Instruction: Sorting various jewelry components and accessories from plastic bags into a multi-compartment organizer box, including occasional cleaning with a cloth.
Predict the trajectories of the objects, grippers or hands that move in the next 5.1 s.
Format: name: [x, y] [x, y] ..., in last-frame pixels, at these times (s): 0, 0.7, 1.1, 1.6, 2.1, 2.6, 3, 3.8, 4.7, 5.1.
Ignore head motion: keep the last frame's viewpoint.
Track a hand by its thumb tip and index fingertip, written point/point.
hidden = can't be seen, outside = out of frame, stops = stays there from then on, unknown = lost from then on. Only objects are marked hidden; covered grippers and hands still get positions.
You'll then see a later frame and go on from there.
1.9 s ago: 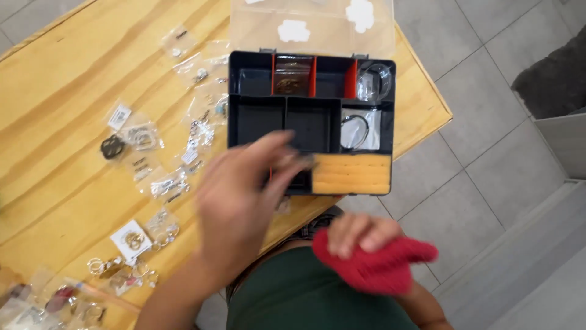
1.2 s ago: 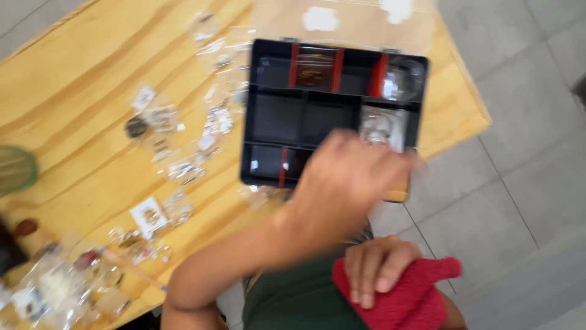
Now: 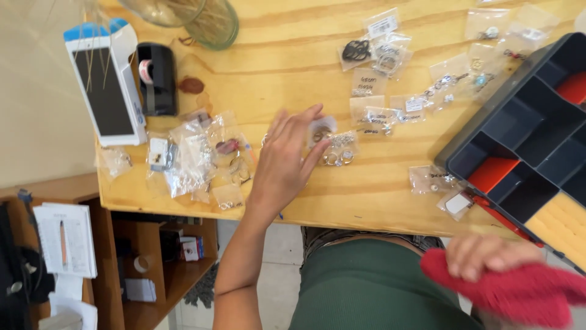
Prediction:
red cloth: [513, 290] [412, 176] [509, 194] outside outside outside [538, 269] [522, 261] [522, 255] [500, 255]
white packet of gold earrings: [321, 132] [407, 153] [458, 165] outside outside outside stops
bag of black rings: [355, 50] [355, 50] [355, 50] [355, 50] [355, 50] [355, 50] [355, 50] [355, 50] [399, 136] [462, 178]
left hand: [330, 148]/[324, 110] [371, 164]/[424, 140] [476, 171]/[487, 134] outside outside [540, 125]/[542, 99] [313, 145]/[309, 129] [349, 141]/[349, 121] [405, 138]/[403, 133] [440, 194]/[452, 190]
right hand: [536, 282]/[493, 262] [402, 189]/[410, 146] [519, 198]/[503, 161] outside outside outside [530, 278]/[522, 243] [510, 265]/[502, 236] [489, 224]/[501, 215] [482, 228]/[520, 248]

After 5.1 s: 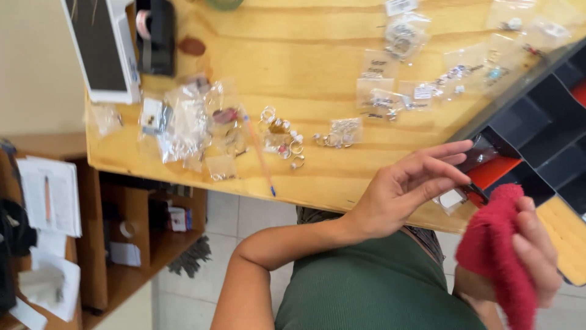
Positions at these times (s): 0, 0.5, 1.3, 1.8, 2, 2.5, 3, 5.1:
red cloth: [497, 252] outside [502, 194] [492, 119] [461, 113] [480, 171] [559, 289] outside
black compartment organizer box: [540, 147] [540, 147] [540, 147] [540, 147] [540, 147] [540, 147] [540, 147] outside
bag of black rings: [476, 170] [474, 153] [471, 127] [442, 160] [437, 162] [422, 165] [456, 146] hidden
left hand: [449, 185]/[463, 182] [486, 158]/[482, 159] [447, 143]/[471, 116] [418, 181]/[464, 133] [443, 160]/[464, 149] [419, 170]/[419, 159] [435, 146]/[433, 119] [581, 246]/outside
right hand: [482, 224]/[519, 247] outside [519, 188]/[549, 180] [485, 130]/[496, 129] [457, 137]/[458, 114] [457, 149]/[468, 141] [516, 288]/[519, 265] outside

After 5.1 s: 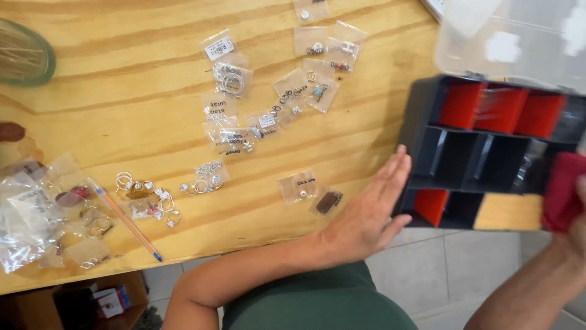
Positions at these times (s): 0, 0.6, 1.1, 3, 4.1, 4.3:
red cloth: [563, 192] [524, 142] [533, 252] [422, 224] [413, 250] [409, 249]
black compartment organizer box: [494, 154] [427, 126] [408, 123] stops
left hand: [409, 216]/[408, 158] [362, 190]/[346, 133] [248, 147]/[250, 121] [220, 70]/[227, 53] [224, 45]/[195, 43] [244, 60]/[207, 48]
right hand: [579, 176]/[555, 210] [524, 129]/[531, 119] [575, 256]/[551, 238] [415, 229]/[401, 212] [406, 253]/[401, 236] [404, 253]/[401, 235]

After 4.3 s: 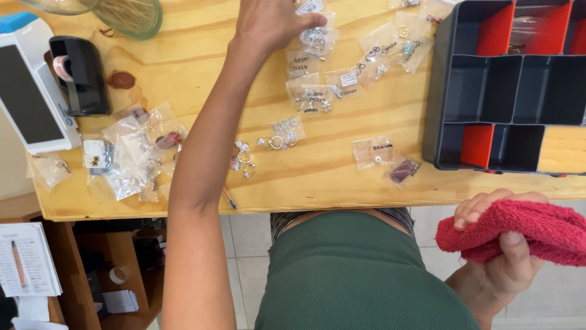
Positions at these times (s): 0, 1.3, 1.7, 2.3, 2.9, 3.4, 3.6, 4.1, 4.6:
red cloth: [513, 229] [396, 180] [338, 173] [387, 151] [466, 180] [453, 153] [356, 150] [350, 172] [397, 179]
bag of small silver beads: [287, 127] [351, 148] [356, 152] [363, 159] [346, 149] stops
small clear bag with handwritten code: [301, 63] [301, 63] [301, 63] [301, 63] [307, 78] [317, 92] [325, 105] [344, 139] [363, 174]
clear bag with barcode label: [311, 7] [318, 44] stops
left hand: [329, 22]/[293, 9] [331, 141]/[347, 122] [293, 167]/[360, 131] [355, 154]/[354, 140] [319, 92]/[315, 66] [307, 94]/[299, 91] [325, 134]/[348, 114] [326, 172]/[364, 148] [362, 180]/[360, 163]
right hand: [507, 231]/[501, 213] [387, 171]/[391, 152] [338, 185]/[335, 149] [379, 155]/[348, 130] [462, 179]/[455, 152] [442, 144]/[458, 113] [363, 151]/[356, 128] [347, 184]/[346, 151] [390, 195]/[391, 192]

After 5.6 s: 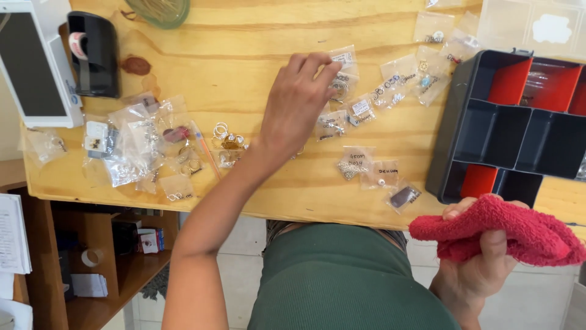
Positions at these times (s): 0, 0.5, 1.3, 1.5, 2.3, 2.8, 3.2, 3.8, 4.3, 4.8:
red cloth: [499, 229] [459, 201] [406, 162] [411, 193] [293, 189] [307, 173] [307, 173] [307, 173] [307, 173] [292, 179]
bag of silver hoops: [339, 86] [366, 124] [353, 161] [364, 192] [279, 162] [355, 190] [401, 141] [394, 137] stops
clear bag with barcode label: [343, 58] [343, 58] [343, 58] [343, 58] [343, 58] [343, 58] [343, 58] [335, 54] [341, 31] [247, 122]
left hand: [330, 93]/[336, 69] [364, 128]/[381, 116] [334, 172]/[359, 142] [352, 195]/[353, 191] [251, 154]/[261, 134] [342, 200]/[349, 186] [298, 201]/[314, 188] [303, 204]/[309, 195] [278, 142]/[267, 98] [232, 123]/[256, 103]
right hand: [497, 231]/[507, 205] [439, 178]/[461, 165] [403, 166]/[415, 127] [390, 216]/[399, 176] [290, 186]/[305, 152] [362, 192]/[362, 189] [411, 139]/[419, 139] [352, 47]/[348, 33] [358, 38]/[351, 28] [302, 210]/[306, 176]

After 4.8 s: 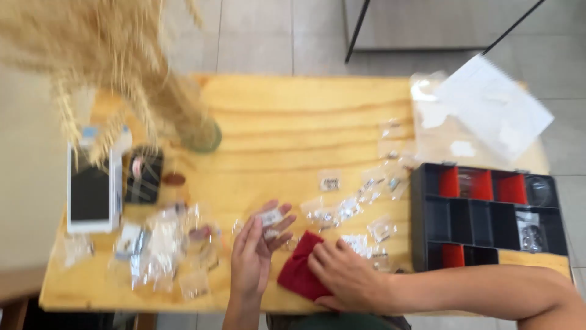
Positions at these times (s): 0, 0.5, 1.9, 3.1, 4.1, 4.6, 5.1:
red cloth: [305, 266] [410, 218] [308, 237] [293, 152] stops
clear bag with barcode label: [271, 218] [331, 207] [308, 260] [520, 168] [504, 171] hidden hidden
clear bag marked CB006: [330, 182] [330, 182] [330, 182] [330, 182] [330, 182] [330, 182] [375, 243]
left hand: [260, 220]/[277, 204] [323, 218]/[335, 196] [319, 265]/[318, 247] [425, 275]/[431, 254] [406, 252]/[410, 234] [324, 181]/[323, 174] [369, 237]/[378, 237]
right hand: [315, 296]/[316, 263] [388, 244]/[398, 220] [318, 226]/[328, 228] [539, 162]/[544, 167] [505, 169]/[512, 166] [495, 232]/[496, 232] [405, 264]/[407, 247]

